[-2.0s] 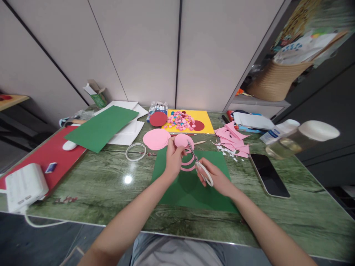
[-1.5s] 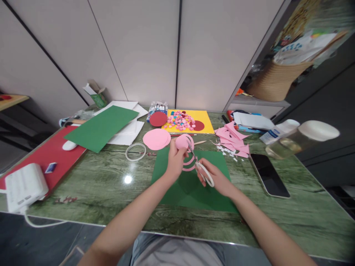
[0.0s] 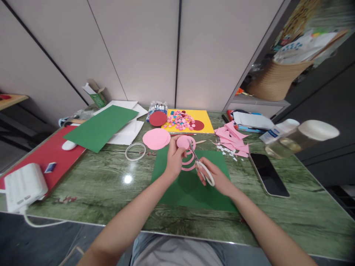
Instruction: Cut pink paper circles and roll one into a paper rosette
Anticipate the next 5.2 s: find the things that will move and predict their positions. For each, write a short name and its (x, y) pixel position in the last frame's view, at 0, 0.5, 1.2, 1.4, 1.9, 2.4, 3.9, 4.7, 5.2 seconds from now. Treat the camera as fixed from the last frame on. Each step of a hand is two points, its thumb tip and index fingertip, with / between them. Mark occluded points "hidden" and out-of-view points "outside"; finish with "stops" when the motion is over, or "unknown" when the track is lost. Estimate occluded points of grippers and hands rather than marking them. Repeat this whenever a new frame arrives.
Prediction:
left hand: (185, 149)/(184, 139) (182, 147)/(181, 138) (184, 148)/(183, 138) (185, 149)/(183, 139) (183, 147)/(181, 137) (182, 147)/(180, 138) (182, 143)/(183, 138) (179, 141)/(180, 135) (186, 142)/(182, 134)

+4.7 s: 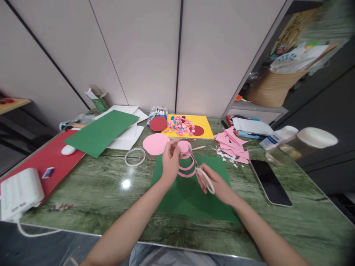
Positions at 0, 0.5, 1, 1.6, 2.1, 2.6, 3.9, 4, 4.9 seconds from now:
left hand: (179, 147)/(180, 141) (186, 149)/(182, 140) (186, 151)/(184, 141) (182, 148)/(181, 141) (187, 150)/(184, 143) (187, 150)/(183, 142) (187, 150)/(185, 142) (187, 150)/(184, 142) (183, 148)/(182, 142)

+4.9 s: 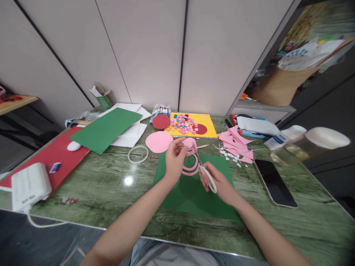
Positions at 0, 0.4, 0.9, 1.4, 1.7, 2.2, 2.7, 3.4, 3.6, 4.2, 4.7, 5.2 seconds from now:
pink spiral-cut paper circle: (190, 149) (191, 149) (191, 149) (190, 149) (190, 148) (191, 149) (190, 149) (191, 149) (191, 150) (191, 151) (189, 153) (189, 157)
white-handled scissors: (202, 168) (204, 169) (204, 170) (203, 170) (203, 169) (203, 170) (203, 170) (203, 169) (203, 169) (204, 170) (206, 170) (212, 170)
left hand: (187, 147)/(185, 140) (190, 148)/(188, 142) (188, 147)/(187, 140) (186, 146)/(186, 140) (189, 147)/(187, 139) (190, 148)/(188, 140) (187, 148)/(188, 140) (188, 147)/(186, 140) (188, 148)/(187, 142) (187, 148)/(189, 141) (187, 148)/(189, 142) (189, 150)/(192, 145)
right hand: (201, 172)/(203, 177) (203, 171)/(204, 176) (203, 171)/(204, 177) (202, 172)/(204, 177) (202, 173)/(204, 177) (202, 172)/(202, 177) (201, 173)/(203, 178) (202, 174)/(204, 177) (202, 174)/(204, 176) (203, 174)/(205, 177) (207, 173)/(209, 179) (214, 174)/(214, 181)

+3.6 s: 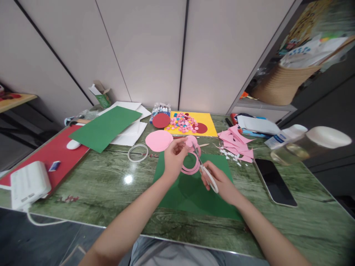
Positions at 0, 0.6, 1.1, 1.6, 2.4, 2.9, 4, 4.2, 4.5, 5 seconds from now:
pink spiral-cut paper circle: (191, 149) (191, 150) (190, 152) (190, 155) (189, 161) (191, 162) (194, 162) (195, 163) (197, 165) (199, 165)
white-handled scissors: (203, 168) (203, 169) (205, 169) (212, 170) (223, 168) (223, 166) (232, 167) stops
left hand: (189, 147)/(188, 140) (187, 147)/(189, 140) (187, 147)/(190, 141) (189, 149)/(193, 144) (191, 156)/(194, 153) (191, 158)/(195, 150) (195, 160)/(195, 153) (195, 163)/(197, 153) (199, 164)/(202, 154) (198, 161)/(198, 149)
right hand: (202, 173)/(204, 175) (203, 173)/(205, 176) (207, 172)/(209, 178) (214, 173)/(215, 180) (223, 171)/(227, 171) (220, 164)/(222, 161) (203, 166)/(203, 165) (207, 160)/(208, 158) (202, 165)/(203, 153) (204, 165)/(204, 165)

